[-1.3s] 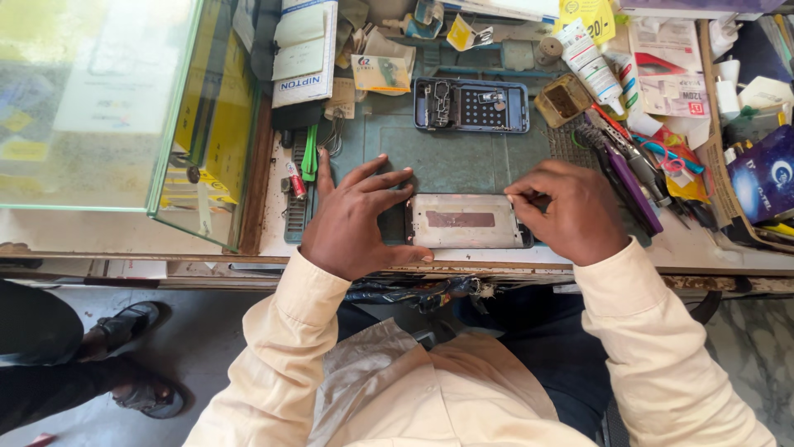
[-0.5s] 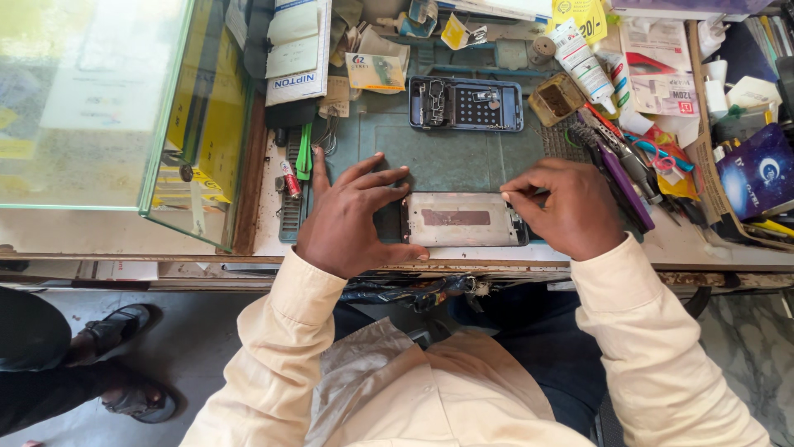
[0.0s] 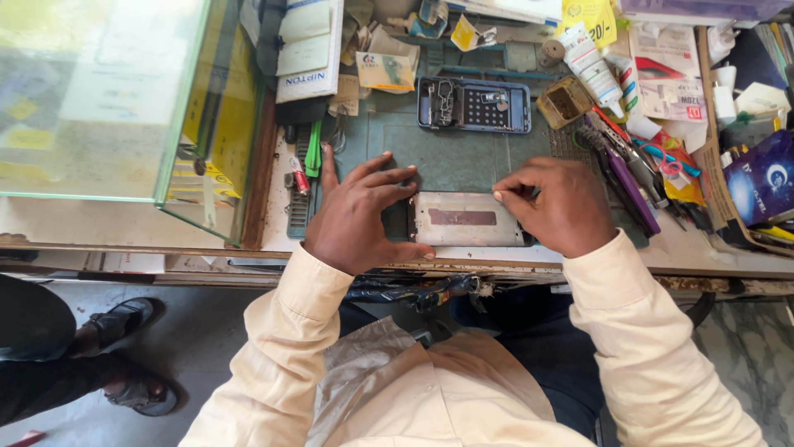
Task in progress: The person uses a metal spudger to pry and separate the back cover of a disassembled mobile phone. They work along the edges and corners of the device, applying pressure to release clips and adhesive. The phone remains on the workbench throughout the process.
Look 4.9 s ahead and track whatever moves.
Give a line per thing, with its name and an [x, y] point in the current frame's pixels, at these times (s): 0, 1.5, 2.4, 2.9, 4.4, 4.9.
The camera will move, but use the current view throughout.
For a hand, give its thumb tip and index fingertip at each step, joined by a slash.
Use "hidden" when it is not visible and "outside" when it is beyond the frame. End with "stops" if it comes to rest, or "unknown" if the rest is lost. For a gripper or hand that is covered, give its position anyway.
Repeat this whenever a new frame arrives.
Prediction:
right hand: [500, 197]/[502, 191] [520, 197]/[523, 189] [506, 196]/[507, 188] [509, 196]/[512, 189] [499, 196]/[499, 187] [527, 190]/[537, 182]

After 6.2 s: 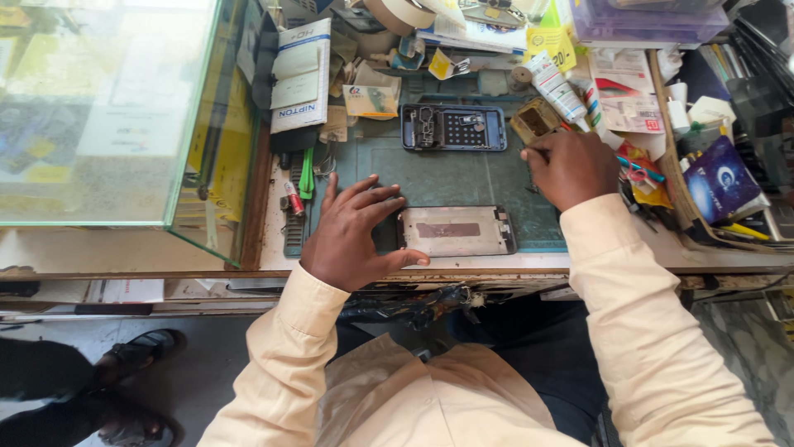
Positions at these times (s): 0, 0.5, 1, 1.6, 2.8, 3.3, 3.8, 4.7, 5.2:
thin metal spudger: hidden hidden hidden hidden hidden [524, 144] [526, 187] [514, 213] [506, 209]
left hand: [426, 265]/[399, 201] [424, 260]/[398, 201] [424, 262]/[398, 203] [425, 275]/[403, 202] [435, 278]/[412, 208] stops
right hand: [526, 154]/[532, 153] [526, 157]/[535, 157] [528, 161]/[538, 160] [534, 153]/[540, 148] [527, 149]/[535, 149] [525, 151]/[537, 155] [532, 199]/[535, 178] [514, 213]/[516, 209] [506, 212]/[508, 209]

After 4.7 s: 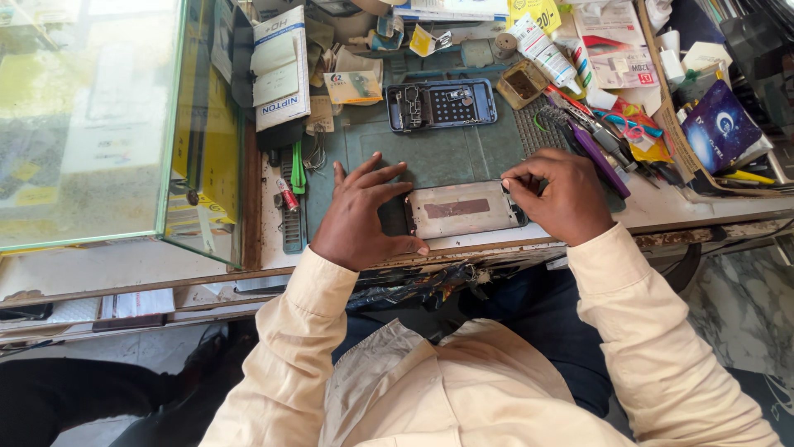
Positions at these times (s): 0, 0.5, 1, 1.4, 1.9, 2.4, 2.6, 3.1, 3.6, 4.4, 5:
thin metal spudger: [509, 183] [500, 180] [500, 179] [496, 179] [506, 181] [498, 180] [507, 178] [492, 181] stops
right hand: [508, 183]/[510, 178] [500, 183]/[503, 180] [502, 182]/[504, 179] [496, 181]/[500, 179] [508, 183]/[509, 180] [500, 185]/[503, 180] [507, 182]/[510, 177] [491, 185]/[496, 182] stops

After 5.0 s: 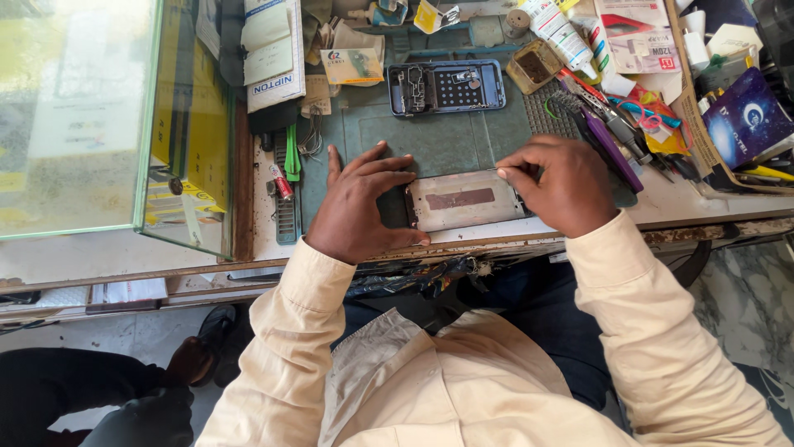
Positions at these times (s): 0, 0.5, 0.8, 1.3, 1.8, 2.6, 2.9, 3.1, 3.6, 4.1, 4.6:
thin metal spudger: [500, 169] [513, 165] [514, 166] [504, 165] [512, 174] [507, 167] [468, 178] [447, 179] [445, 177] stops
right hand: [502, 171]/[504, 166] [515, 169]/[505, 160] [518, 170]/[515, 158] [507, 169]/[507, 163] [518, 177]/[517, 171] [519, 172]/[519, 164] [477, 184]/[473, 176] [454, 185]/[453, 178] [451, 181]/[450, 175] stops

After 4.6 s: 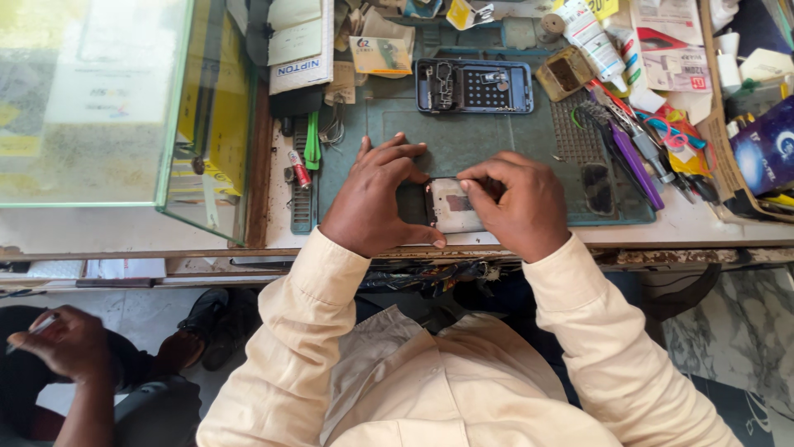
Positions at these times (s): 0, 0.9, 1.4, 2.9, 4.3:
thin metal spudger: [460, 180] [457, 177] [454, 177] [446, 178] [434, 184]
left hand: [440, 247]/[423, 183] [440, 245]/[423, 182] [439, 245]/[424, 181] [437, 246]/[407, 194] [434, 241]/[411, 188]
right hand: [465, 183]/[465, 176] [465, 180]/[465, 175] [462, 181]/[462, 176] [449, 182]/[449, 173] [439, 186]/[441, 181]

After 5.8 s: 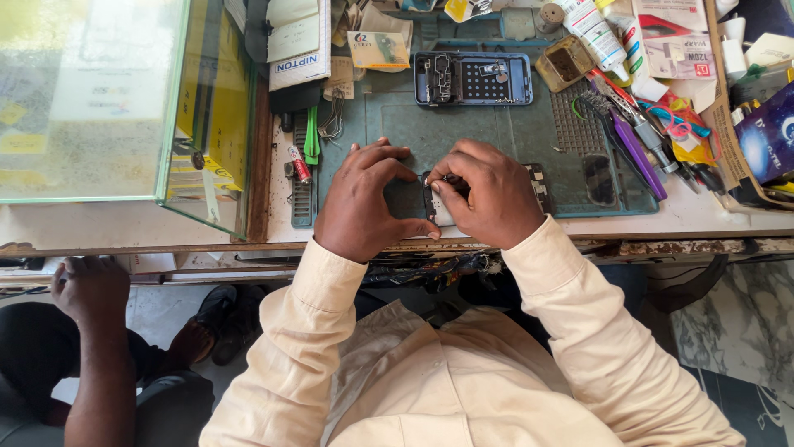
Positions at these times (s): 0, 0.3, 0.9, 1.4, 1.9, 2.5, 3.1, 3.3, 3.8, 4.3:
thin metal spudger: [432, 184] [431, 174] [432, 175] [436, 171] [434, 173] [437, 171] [441, 169] [440, 167] [446, 170] [430, 178]
right hand: [437, 187]/[441, 178] [434, 179]/[440, 175] [434, 179]/[436, 173] [443, 176]/[441, 170] [438, 179]/[440, 173] [444, 177]/[444, 172] [444, 173]/[446, 169] [444, 170]/[446, 165] [453, 174]/[455, 166] [433, 181]/[447, 183]

